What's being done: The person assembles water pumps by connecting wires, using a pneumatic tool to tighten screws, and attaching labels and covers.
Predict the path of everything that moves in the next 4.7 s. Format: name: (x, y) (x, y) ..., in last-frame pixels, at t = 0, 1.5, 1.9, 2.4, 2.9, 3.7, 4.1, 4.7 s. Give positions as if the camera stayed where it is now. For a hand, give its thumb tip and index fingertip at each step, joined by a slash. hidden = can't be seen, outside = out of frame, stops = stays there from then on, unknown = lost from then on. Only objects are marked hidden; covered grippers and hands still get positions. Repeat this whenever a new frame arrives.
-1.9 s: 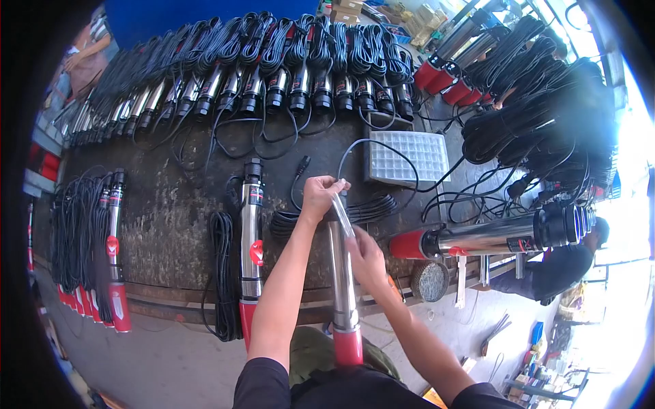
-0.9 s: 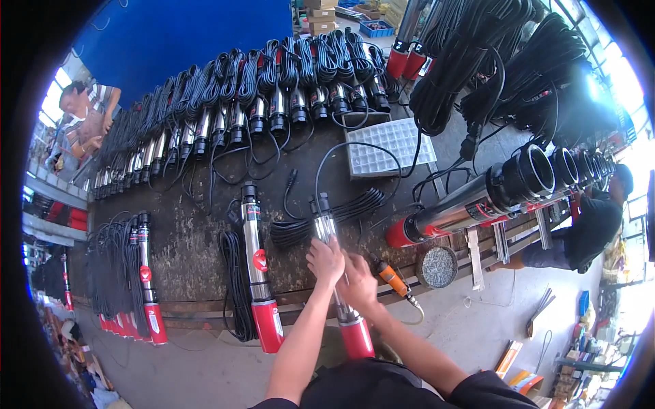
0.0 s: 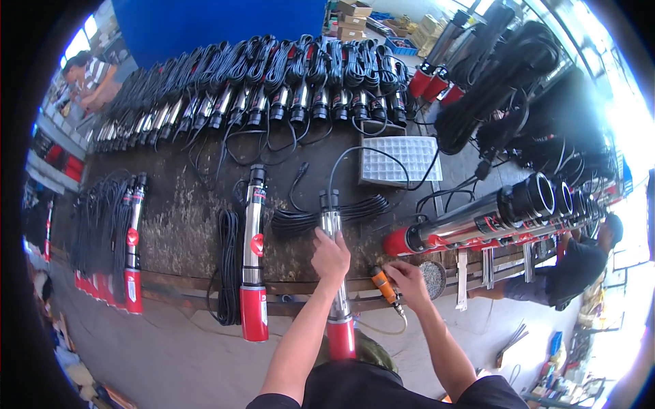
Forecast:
thin metal cable guard strip: (335, 264) (329, 256) (330, 251) (339, 254) (342, 259) (341, 260) (341, 257) (334, 256)
orange pneumatic screwdriver: (385, 286) (385, 286) (385, 286) (385, 286) (385, 286) (383, 287) (395, 283) (382, 201)
left hand: (339, 234)/(318, 229) (345, 236)/(328, 214) (349, 240)/(332, 216) (346, 235)/(330, 217) (340, 233)/(320, 217) (337, 233)/(322, 213) (340, 233)/(324, 213) (345, 235)/(328, 216)
right hand: (389, 268)/(386, 271) (318, 192)/(317, 184) (302, 176)/(300, 175) (342, 178)/(343, 177) (332, 218)/(337, 209) (387, 277)/(373, 278) (393, 272)/(386, 250) (364, 194)/(366, 185)

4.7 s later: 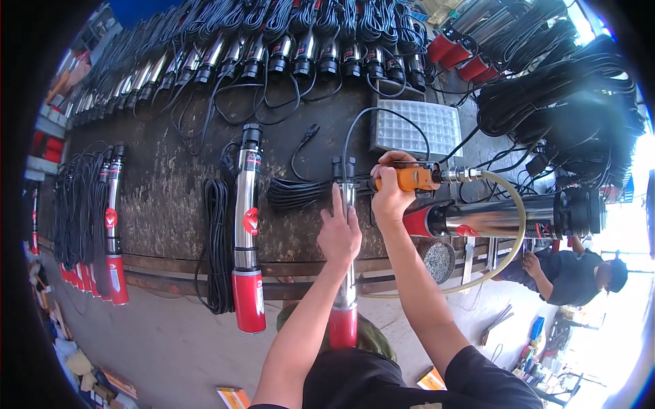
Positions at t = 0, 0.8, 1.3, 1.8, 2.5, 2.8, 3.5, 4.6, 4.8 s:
orange pneumatic screwdriver: (407, 179) (401, 180) (403, 184) (395, 176) (411, 196) (427, 294) (420, 310) (402, 202) (397, 185)
left hand: (352, 211)/(334, 187) (353, 211)/(334, 187) (354, 210)/(336, 187) (361, 211)/(341, 187) (368, 210)/(339, 193) (291, 166)/(284, 157) (277, 170)/(278, 168) (347, 188)/(354, 194) (356, 211)/(337, 203)
right hand: (384, 167)/(387, 157) (377, 170)/(384, 162) (379, 171)/(385, 155) (371, 167)/(375, 151) (388, 179)/(396, 163) (403, 276)/(406, 271) (395, 297)/(401, 288) (377, 190)/(381, 179) (373, 173)/(376, 164)

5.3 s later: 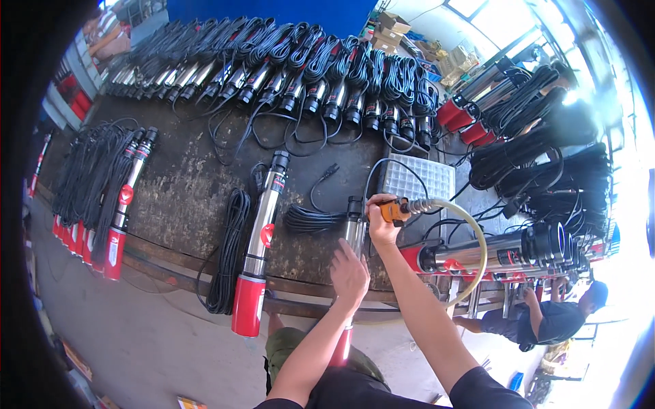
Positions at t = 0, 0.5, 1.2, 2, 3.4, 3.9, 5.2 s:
steel water pump with red base: (349, 281) (342, 284) (342, 284) (342, 284) (344, 282) (343, 284) (335, 282)
orange pneumatic screwdriver: (392, 211) (464, 370) (473, 384) (493, 372) (391, 330) (410, 337) (394, 331)
left hand: (361, 257)/(339, 241) (417, 302)/(417, 299) (423, 291)/(417, 296) (424, 307)/(422, 318) (317, 308)/(321, 308) (335, 315)/(340, 320) (337, 313)/(323, 320)
right hand: (371, 204)/(373, 200) (449, 352)/(457, 348) (458, 367)/(466, 364) (477, 359)/(483, 351) (369, 315)/(373, 314) (387, 324)/(393, 313) (371, 316)/(377, 313)

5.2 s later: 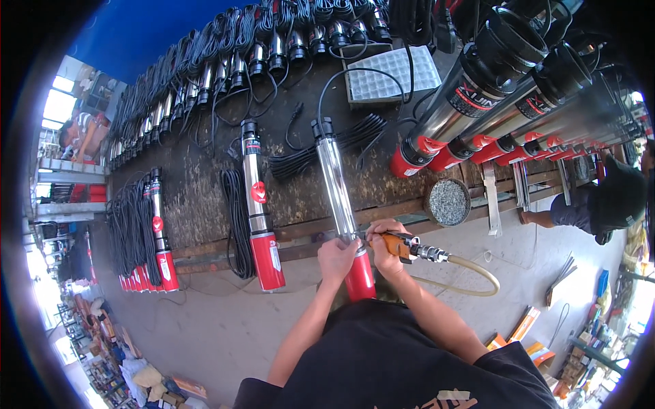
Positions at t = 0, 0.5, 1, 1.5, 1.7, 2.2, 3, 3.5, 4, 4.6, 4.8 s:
steel water pump with red base: (342, 210) (343, 212) (331, 216) (315, 219) (296, 208) (284, 204) (254, 218) (271, 203) (283, 203) stops
thin metal cable guard strip: (339, 191) (336, 189) (323, 198) (318, 191) (298, 176) (281, 167) (262, 181) hidden hidden hidden hidden
orange pneumatic screwdriver: (397, 245) (396, 231) (414, 226) (410, 229) (410, 229) (410, 229) (410, 229) (410, 229) (410, 229) (450, 211) (462, 205)
coiled black power cable: (327, 150) (327, 150) (327, 150) (339, 145) (342, 138) (260, 118) (240, 158) (258, 195) stops
steel water pump with red base: (445, 121) (445, 121) (445, 121) (445, 121) (445, 121) (445, 121) (445, 121) (445, 121) (445, 121) (440, 119) (414, 126)
left hand: (355, 241)/(344, 252) (353, 237)/(342, 249) (337, 243)/(320, 245) (350, 241)/(322, 232) (332, 229)/(303, 221) (305, 201)/(283, 196) (274, 198)/(285, 192) (257, 245)/(244, 242) (274, 174)/(277, 167) (530, 53)/(516, 30) (494, 75)/(484, 47)
right hand: (374, 234)/(377, 229) (375, 226)/(377, 216) (422, 216)/(400, 213) (357, 143)/(346, 129) (353, 130)/(348, 124) (316, 97)/(299, 80) (278, 163)/(232, 161) (293, 229)/(304, 199) (399, 215)/(401, 195) (445, 207)/(446, 179) (434, 196)/(435, 175)

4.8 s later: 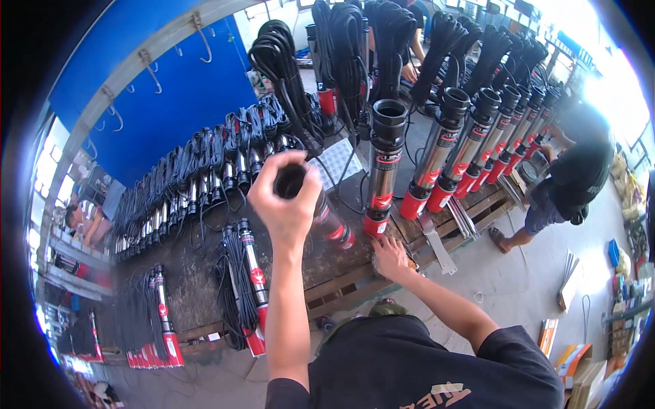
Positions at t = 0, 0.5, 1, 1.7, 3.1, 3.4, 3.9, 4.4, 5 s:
steel water pump with red base: (317, 210) (298, 205) (314, 197) (311, 198) (306, 218) (300, 234) (299, 238) (301, 210) (299, 192)
red and white label sticker: (350, 244) (350, 244) (350, 244) (325, 261) (326, 267) (328, 272) (333, 277) (337, 281) (345, 294)
left hand: (314, 168)/(305, 156) (269, 136)/(254, 129) (324, 267)/(313, 256) (320, 262)/(310, 253) (322, 269)/(319, 269) (327, 272)/(320, 274) (325, 278)/(328, 271) (335, 299)/(338, 294) (340, 294)/(336, 296)
right hand: (380, 258)/(376, 241) (287, 214)/(295, 194) (293, 206)/(301, 188) (291, 203)/(300, 186) (286, 234)/(293, 207) (287, 251)/(290, 220) (294, 253)/(297, 221) (294, 247)/(293, 216) (344, 266)/(345, 255)

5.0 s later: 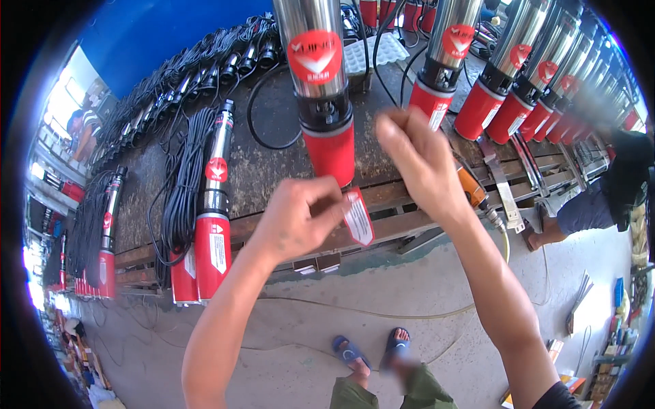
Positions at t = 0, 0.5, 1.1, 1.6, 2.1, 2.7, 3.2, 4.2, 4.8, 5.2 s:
steel water pump with red base: (315, 56) (315, 56) (315, 56) (315, 56) (294, 46) (314, 66) (267, 70) (250, 87) (274, 102) (212, 123)
red and white label sticker: (357, 217) (352, 186) (338, 160) (337, 161) (339, 164) (342, 162) (334, 154) hidden hidden hidden
left hand: (351, 205)/(340, 211) (341, 176)/(328, 179) (322, 138)/(313, 143) (334, 147)/(300, 121) (330, 43)/(300, 22) (362, 47)/(335, 35) (341, 52)/(310, 36) unknown
right hand: (378, 121)/(381, 114) (353, 170)/(353, 161) (347, 144)/(348, 144) (345, 145)/(349, 143) (343, 149)/(353, 143) (339, 164)/(366, 121) (318, 164)/(353, 110) (349, 138)/(314, 143) (351, 158)/(320, 182) (298, 150)/(342, 169)

